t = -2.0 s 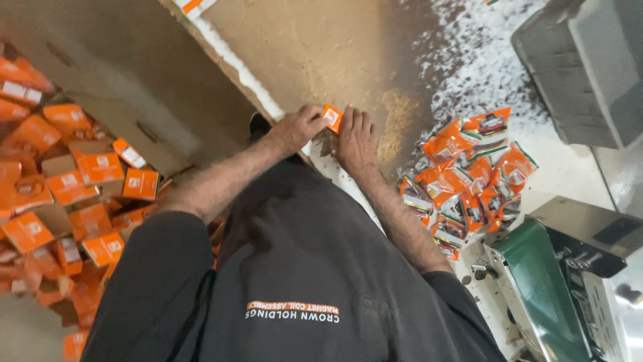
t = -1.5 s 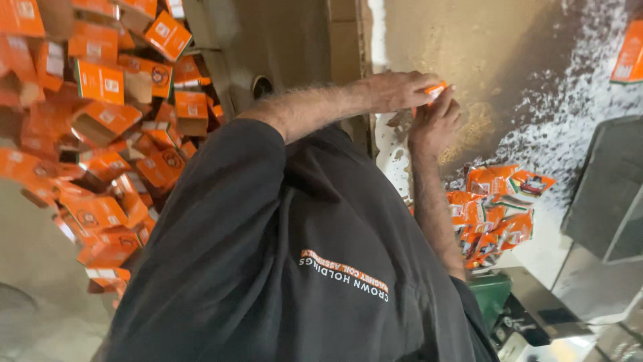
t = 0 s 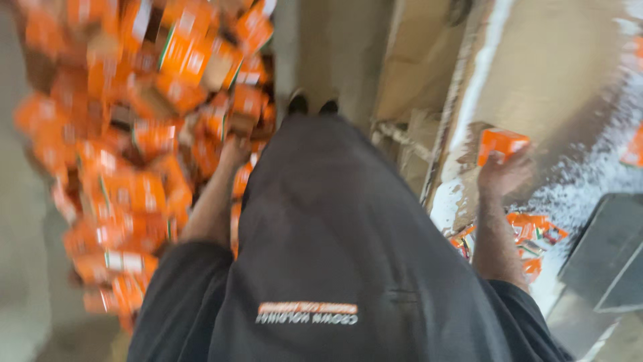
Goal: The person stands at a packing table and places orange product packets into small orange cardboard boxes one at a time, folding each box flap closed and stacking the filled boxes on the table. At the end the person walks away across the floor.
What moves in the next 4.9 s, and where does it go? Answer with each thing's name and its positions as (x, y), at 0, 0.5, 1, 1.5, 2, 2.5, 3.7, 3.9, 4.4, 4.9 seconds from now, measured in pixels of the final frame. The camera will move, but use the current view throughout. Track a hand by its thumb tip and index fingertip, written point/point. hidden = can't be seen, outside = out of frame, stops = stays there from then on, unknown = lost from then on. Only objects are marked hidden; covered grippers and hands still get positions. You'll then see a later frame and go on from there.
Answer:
small orange cardboard box: (502, 147) (504, 142) (511, 142) (520, 143) outside outside stops
small orange cardboard box: hidden outside outside outside outside outside (548, 91) stops
left hand: (255, 135)/(252, 129) (283, 109)/(281, 106) (386, 85)/(384, 72) (425, 75)/(426, 50) outside (393, 19)/outside outside (636, 28)/outside (592, 45)/outside (584, 46)/outside
right hand: (493, 146)/(541, 135) (468, 149)/(505, 138) (463, 149)/(496, 137) (469, 152)/(500, 147) (562, 5)/outside (618, 16)/outside (496, 102)/(545, 111) (498, 101)/(547, 110) stops

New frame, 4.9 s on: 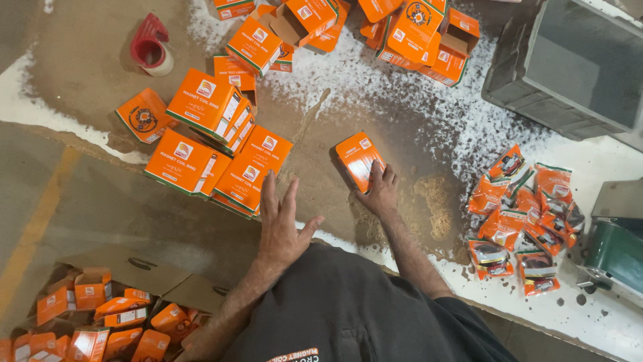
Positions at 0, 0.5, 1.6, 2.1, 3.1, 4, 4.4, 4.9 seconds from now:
small orange cardboard box: (361, 161) (360, 160) (360, 164) (338, 212) (362, 249) (391, 226) (386, 234) (383, 233)
orange plastic product packet: hidden hidden (503, 228) (503, 228) (516, 224) (500, 240) (414, 244) (401, 254)
left hand: (322, 219)/(294, 178) (322, 220)/(297, 180) (324, 242)/(315, 208) (327, 220)/(321, 195) (340, 245)/(317, 225) (366, 231)/(365, 210) (370, 230)/(364, 209) (373, 234)/(363, 217)
right hand: (355, 191)/(377, 157) (356, 193)/(377, 159) (355, 194)/(378, 162) (376, 217)/(340, 212) (475, 223)/(508, 216) (508, 239)/(483, 214) (414, 222)/(418, 207) (391, 232)/(378, 222)

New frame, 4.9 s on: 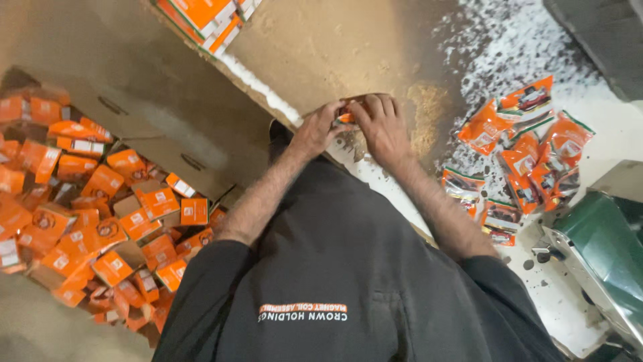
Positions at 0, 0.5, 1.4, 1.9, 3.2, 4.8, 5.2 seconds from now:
small orange cardboard box: (349, 114) (367, 116) (353, 108) (344, 118) (366, 73) outside outside
small orange cardboard box: outside outside outside hidden hidden outside (180, 10)
orange plastic product packet: (348, 117) (367, 113) hidden hidden hidden hidden hidden
left hand: (346, 129)/(339, 103) (344, 136)/(341, 112) (334, 119)/(335, 101) (338, 128)/(343, 96) (261, 117)/(236, 97) outside outside
right hand: (363, 125)/(352, 108) (352, 158)/(354, 123) (359, 121)/(349, 97) (350, 133)/(353, 104) (387, 72)/(394, 58) (320, 74)/(334, 55) (215, 73)/outside

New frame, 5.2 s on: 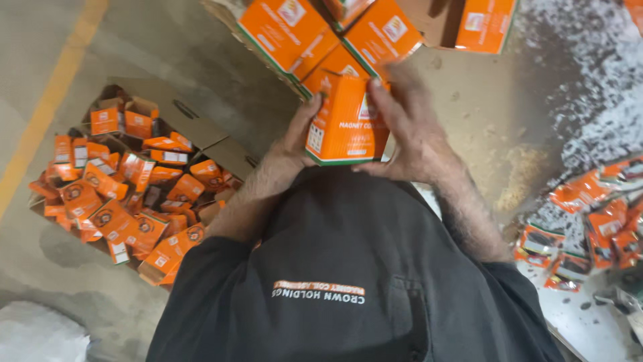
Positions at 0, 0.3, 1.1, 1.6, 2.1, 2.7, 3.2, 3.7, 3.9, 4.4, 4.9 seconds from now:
small orange cardboard box: (480, 25) (480, 25) (469, 45) (434, 147) (439, 160) (446, 138) (452, 149) (453, 151) (452, 150) (462, 153) (450, 154)
small orange cardboard box: (349, 121) (388, 103) outside stops
orange plastic product packet: (539, 245) (539, 245) (539, 245) (539, 245) (539, 245) (567, 242) (485, 157) (455, 153) (451, 153) (461, 156) (455, 160)
left hand: (308, 90)/(349, 84) (299, 118)/(326, 112) (298, 167)/(301, 156) (378, 182)/(392, 145) (414, 165)/(409, 113) (424, 146)/(425, 117) (437, 145)/(448, 129) (437, 157)/(444, 137) (433, 160)/(443, 140) (434, 159)/(442, 143) (424, 158)/(432, 140)
right hand: (362, 166)/(384, 86) (382, 139)/(411, 70) (434, 62)/(512, 30) (435, 163)/(407, 147) (488, 199)/(518, 205) (576, 245)/(567, 220) (488, 164)/(497, 143) (466, 159)/(466, 147) (456, 162)/(461, 147) (430, 182)/(449, 150) (462, 175)/(470, 156)

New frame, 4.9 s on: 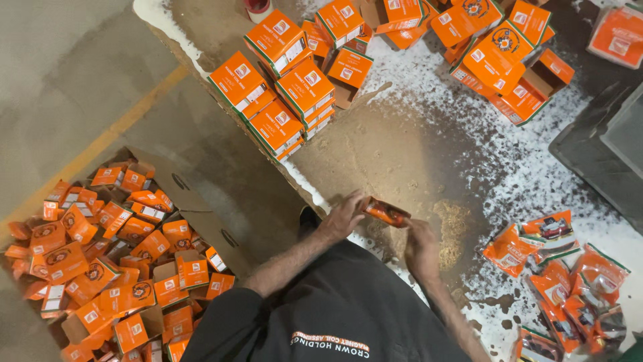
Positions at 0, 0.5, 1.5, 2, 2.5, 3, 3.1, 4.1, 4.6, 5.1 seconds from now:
small orange cardboard box: (387, 212) (380, 211) (376, 208) (374, 209) (310, 96) (307, 92) (307, 92) (307, 92) hidden hidden
small orange cardboard box: (349, 70) (349, 70) (349, 70) (349, 70) (349, 70) (355, 84) (367, 94) (339, 221) (389, 208) (386, 209)
orange plastic product packet: (509, 250) (509, 250) (509, 250) (509, 250) (509, 250) (509, 250) (509, 250) (514, 250) (433, 224) (398, 201)
left hand: (365, 215)/(367, 196) (364, 214)/(370, 202) (368, 215)/(374, 202) (361, 218)/(361, 199) (290, 165)/(273, 142) (259, 177)/(242, 153) (256, 185)/(248, 163) (330, 218)/(324, 185) (377, 219)/(380, 195) (379, 220)/(384, 195)
right hand: (398, 231)/(403, 213) (387, 232)/(384, 208) (380, 224)/(391, 200) (380, 215)/(390, 193) (325, 124)/(325, 108) (357, 91)/(368, 90) (385, 98)/(385, 98) (485, 236)/(537, 250) (423, 239)/(437, 219) (400, 213)/(396, 205)

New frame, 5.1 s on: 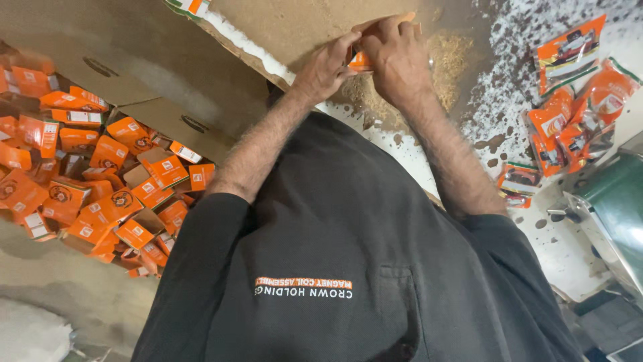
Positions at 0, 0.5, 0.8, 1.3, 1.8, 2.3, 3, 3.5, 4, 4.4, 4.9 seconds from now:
small orange cardboard box: (362, 56) (364, 61) (387, 60) (367, 65) (360, 70) (356, 61) (357, 66) outside outside hidden hidden
small orange cardboard box: hidden hidden hidden hidden hidden hidden outside outside (307, 56) (302, 94) (252, 93)
orange plastic product packet: (377, 40) (359, 59) (380, 58) (363, 67) hidden hidden hidden hidden hidden hidden hidden
orange plastic product packet: (518, 184) (518, 184) (518, 184) (518, 184) (518, 184) (518, 184) (518, 184) (518, 184) (518, 184) (518, 184) (541, 178)
left hand: (355, 71)/(358, 34) (355, 79)/(361, 46) (355, 80)/(362, 48) (337, 82)/(334, 47) (335, 69)/(341, 52) (351, 76)/(361, 41) (340, 82)/(355, 66) (229, 30)/(182, 1) (234, 118)/(222, 96) (310, 77)/(309, 24) (255, 92)/(254, 43)
right hand: (381, 58)/(374, 47) (376, 63)/(372, 52) (357, 101)/(362, 57) (403, 79)/(406, 56) (375, 88)/(361, 66) (358, 82)/(373, 42) (361, 83)/(369, 45) outside unknown

